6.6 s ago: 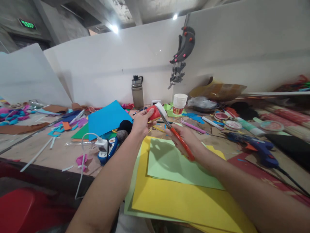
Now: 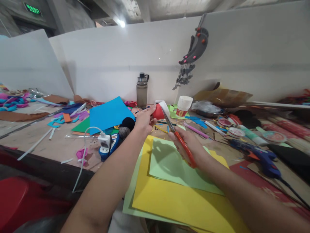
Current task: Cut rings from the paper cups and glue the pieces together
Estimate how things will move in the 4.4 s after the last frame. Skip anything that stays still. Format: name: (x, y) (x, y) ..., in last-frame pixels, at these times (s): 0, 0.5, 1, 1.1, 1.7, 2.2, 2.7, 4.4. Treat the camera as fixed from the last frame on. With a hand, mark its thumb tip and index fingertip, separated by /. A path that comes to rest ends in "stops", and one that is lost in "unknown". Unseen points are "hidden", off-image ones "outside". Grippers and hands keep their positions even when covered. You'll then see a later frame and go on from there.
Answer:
red paper cup: (159, 111) (162, 112) (159, 112) (161, 112) (163, 112) (162, 112) (162, 112) (162, 117)

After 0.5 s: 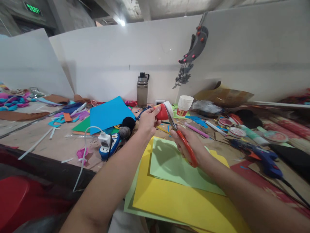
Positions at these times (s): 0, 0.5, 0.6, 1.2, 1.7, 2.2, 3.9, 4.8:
red paper cup: (162, 112) (159, 112) (161, 112) (163, 111) (162, 112) (163, 111) (163, 116) (159, 123)
left hand: (162, 105)/(159, 109) (158, 102)/(156, 107) (160, 104)/(158, 108) (163, 104)/(160, 109) (161, 104)/(158, 109) (163, 104)/(158, 111) (159, 108)/(159, 112) (164, 124)/(156, 128)
right hand: (169, 131)/(173, 137) (168, 133)/(174, 137) (167, 133)/(173, 136) (169, 130)/(174, 135) (168, 133)/(174, 135) (170, 131)/(174, 136) (170, 130)/(174, 137) (179, 130)/(183, 135)

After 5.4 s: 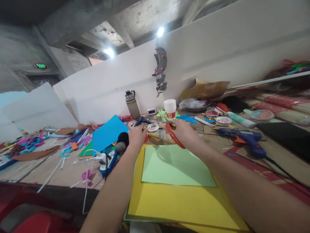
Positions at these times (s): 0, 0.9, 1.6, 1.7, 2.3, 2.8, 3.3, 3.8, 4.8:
scissors with red and yellow handles: (170, 127) (177, 120) (172, 124) (171, 123) (166, 130) stops
white paper cup ring: (153, 127) hidden (151, 118) (145, 118) (144, 122) (143, 122) (142, 120) (144, 121) hidden
left hand: (147, 127)/(144, 130) (163, 126)/(166, 125) (141, 113)/(148, 109) (136, 112)/(144, 109) (132, 115)/(144, 115) (131, 113)/(143, 116) (130, 111)/(144, 115) (135, 111)/(145, 113) unknown
right hand: (163, 125)/(168, 127) (167, 118)/(173, 116) (164, 117)/(165, 122) (163, 119)/(164, 122) (162, 130)/(161, 124) (163, 132)/(162, 126) (164, 132)/(163, 126) (163, 131)/(163, 123) (162, 130)/(162, 123)

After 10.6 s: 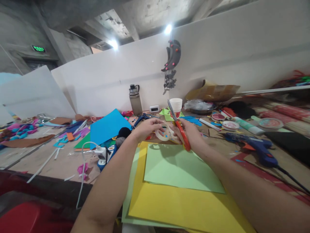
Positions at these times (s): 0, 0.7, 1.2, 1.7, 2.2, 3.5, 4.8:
scissors with red and yellow handles: (178, 126) (173, 138) (173, 141) (178, 137) (178, 137) (178, 137) (172, 131)
white paper cup ring: (163, 133) (155, 143) (157, 153) (161, 155) (159, 157) stops
left hand: (164, 125)/(164, 124) (160, 136)/(160, 139) (157, 145)/(156, 148) (155, 141)/(156, 146) (149, 152)/(151, 147) (154, 146)/(150, 146) (154, 147)/(150, 146)
right hand: (169, 123)/(170, 123) (175, 140)/(175, 137) (171, 143)/(171, 136) (162, 166)/(155, 140) (160, 165)/(155, 151) (157, 166)/(150, 142) (179, 137)/(177, 129)

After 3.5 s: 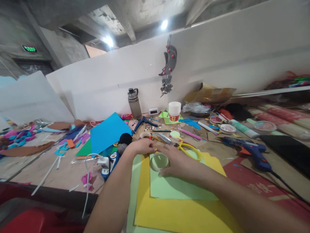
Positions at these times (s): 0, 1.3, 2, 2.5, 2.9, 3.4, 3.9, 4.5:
scissors with red and yellow handles: (179, 146) (173, 137) stops
left hand: (156, 152)/(152, 153) (156, 154)/(152, 152) (156, 153)/(152, 152) (155, 130)/(151, 135) (158, 126)/(155, 132) (158, 126)/(155, 132) (161, 128)/(157, 134) (162, 128)/(158, 134)
right hand: (160, 174)/(152, 150) (180, 142)/(178, 134) (178, 142)/(177, 135) (164, 147)/(163, 143) (165, 171)/(155, 153) (166, 176)/(156, 159) stops

